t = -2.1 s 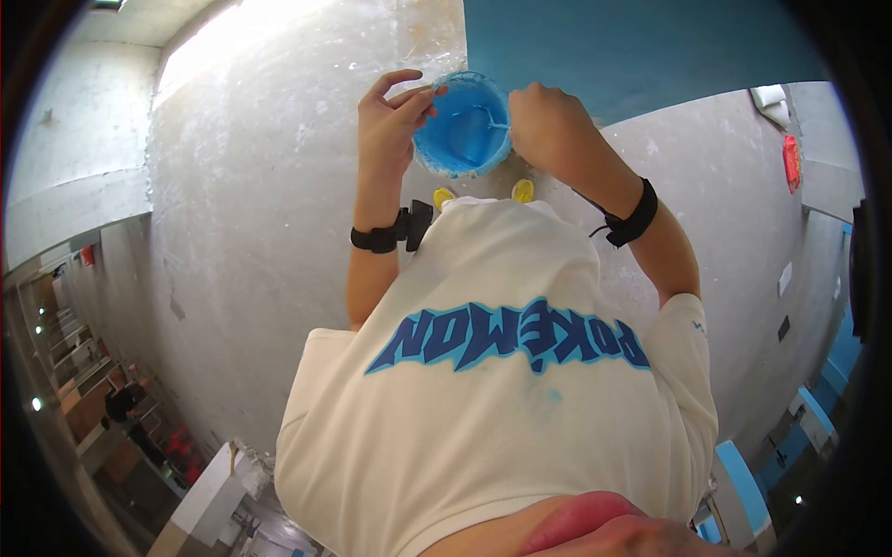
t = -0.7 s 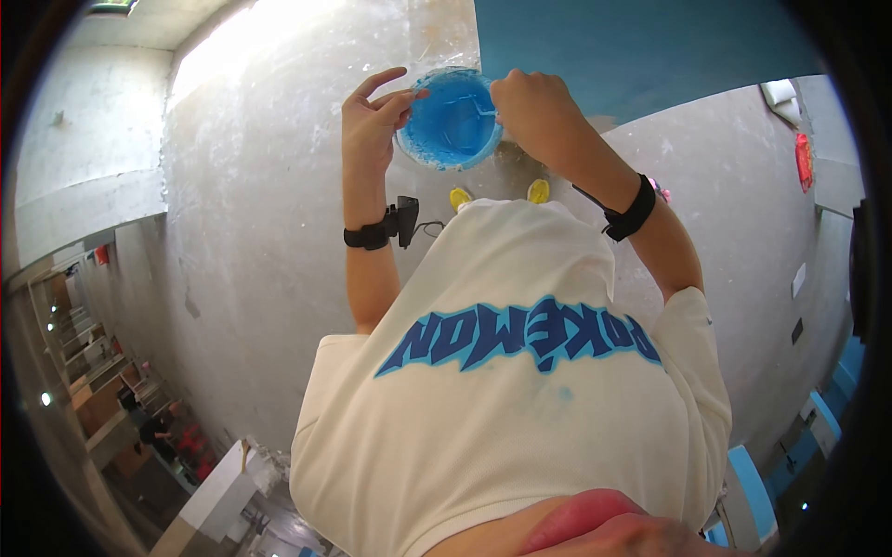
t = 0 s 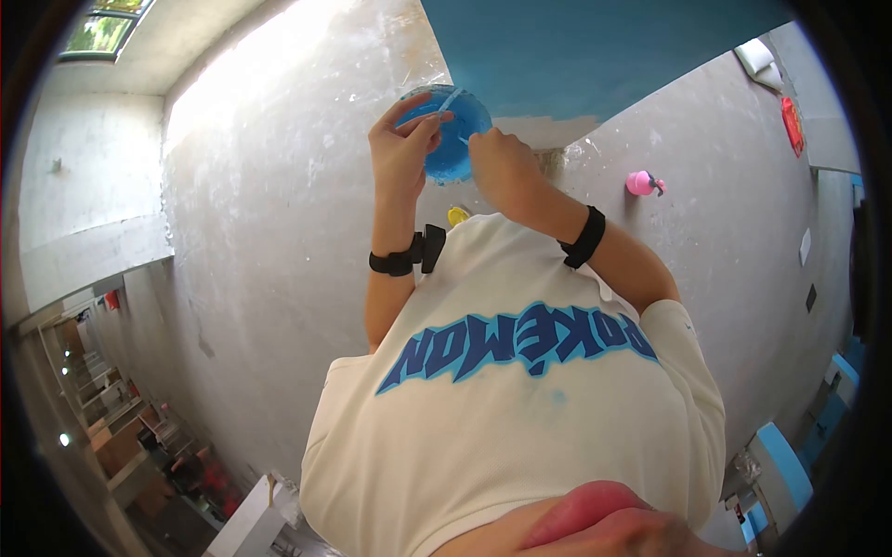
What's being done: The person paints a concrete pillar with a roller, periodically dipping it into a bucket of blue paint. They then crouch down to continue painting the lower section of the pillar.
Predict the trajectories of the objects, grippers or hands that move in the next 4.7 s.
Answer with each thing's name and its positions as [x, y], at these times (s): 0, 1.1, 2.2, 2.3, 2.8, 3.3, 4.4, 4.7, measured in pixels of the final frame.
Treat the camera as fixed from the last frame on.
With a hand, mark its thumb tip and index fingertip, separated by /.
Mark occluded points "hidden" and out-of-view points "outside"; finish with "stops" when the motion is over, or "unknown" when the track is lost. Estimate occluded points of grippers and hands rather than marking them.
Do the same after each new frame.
blue paint bucket: [446, 135] [439, 141] [440, 142] [441, 144] [426, 148] [413, 162] [433, 153] [439, 154]
small paint roller: [466, 141] [495, 146] [503, 145] [513, 141] [533, 115] [523, 119] [552, 128] [554, 126]
left hand: [442, 117]/[435, 99] [404, 119]/[402, 109] [405, 117]/[404, 104] [404, 121]/[401, 108] [394, 134]/[390, 125] [384, 152]/[378, 147] [404, 138]/[397, 128] [411, 138]/[406, 127]
right hand: [489, 162]/[487, 161] [560, 190]/[571, 187] [563, 191]/[569, 183] [565, 192]/[570, 186] [563, 161]/[571, 172] [524, 133]/[533, 138] [556, 140]/[563, 146] [566, 140]/[573, 147]

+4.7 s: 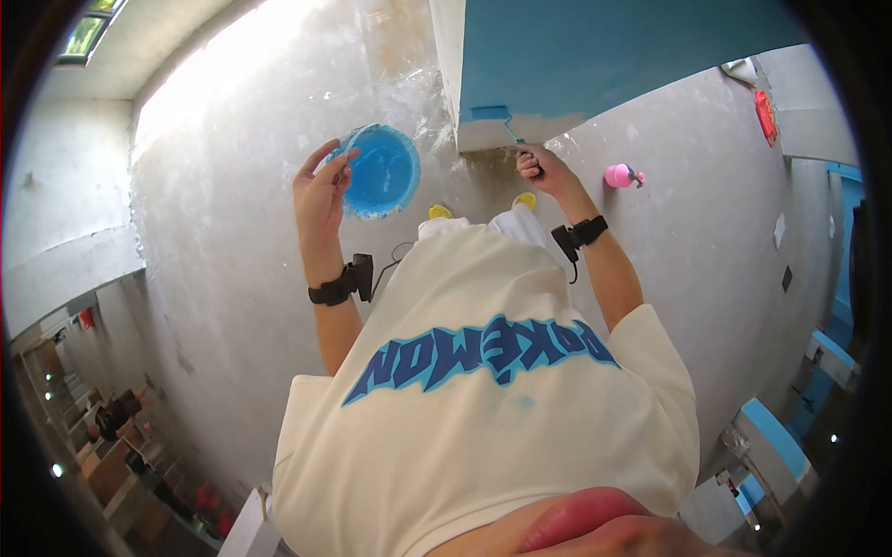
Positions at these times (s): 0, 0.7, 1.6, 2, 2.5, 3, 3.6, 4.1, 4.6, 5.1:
blue paint bucket: [376, 171] [367, 167] [411, 136] [405, 133] [407, 156] [398, 183] [423, 176] [445, 175] [458, 179] [455, 179]
small paint roller: [509, 130] [512, 122] [538, 115] [561, 109] [553, 110] [528, 136] [543, 120] [534, 125] stops
left hand: [344, 157]/[340, 144] [331, 150]/[323, 139] [365, 91]/[364, 79] [361, 83]/[355, 59] [387, 127]/[386, 119] [393, 168]/[391, 162] [426, 167]/[428, 168] [448, 170]/[449, 172] [465, 177]/[465, 178] [486, 180]/[482, 179]
right hand: [522, 145]/[530, 152] [515, 128]/[522, 132] [551, 128]/[558, 133] [581, 128]/[584, 134] [570, 145]/[573, 154] [542, 161]/[543, 169] [540, 158]/[539, 161] [528, 157]/[526, 159] stops

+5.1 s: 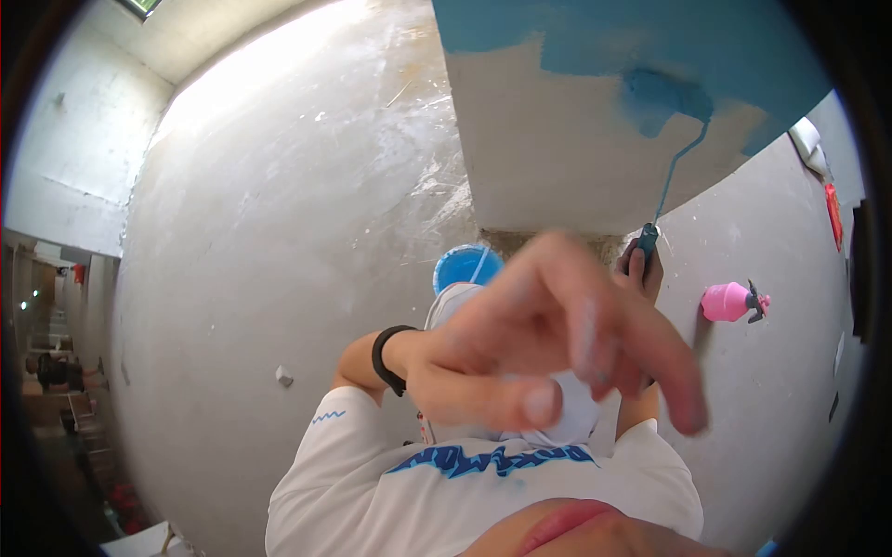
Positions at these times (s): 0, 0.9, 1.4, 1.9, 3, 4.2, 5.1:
small paint roller: [675, 160] [688, 151] [685, 157] [665, 184] [672, 215] [725, 158] [686, 176]
left hand: [578, 349]/[559, 342] [523, 513]/[653, 448] [443, 441]/[585, 376] [485, 247]/[492, 227] [468, 260]/[475, 244] [461, 272]/[465, 241] [447, 270]/[447, 243]
right hand: [643, 245]/[633, 250] [648, 248]/[633, 255] [647, 252]/[635, 258] [635, 251]/[625, 267] [648, 265]/[637, 278] [689, 235]/[676, 249] [657, 249]/[647, 259]

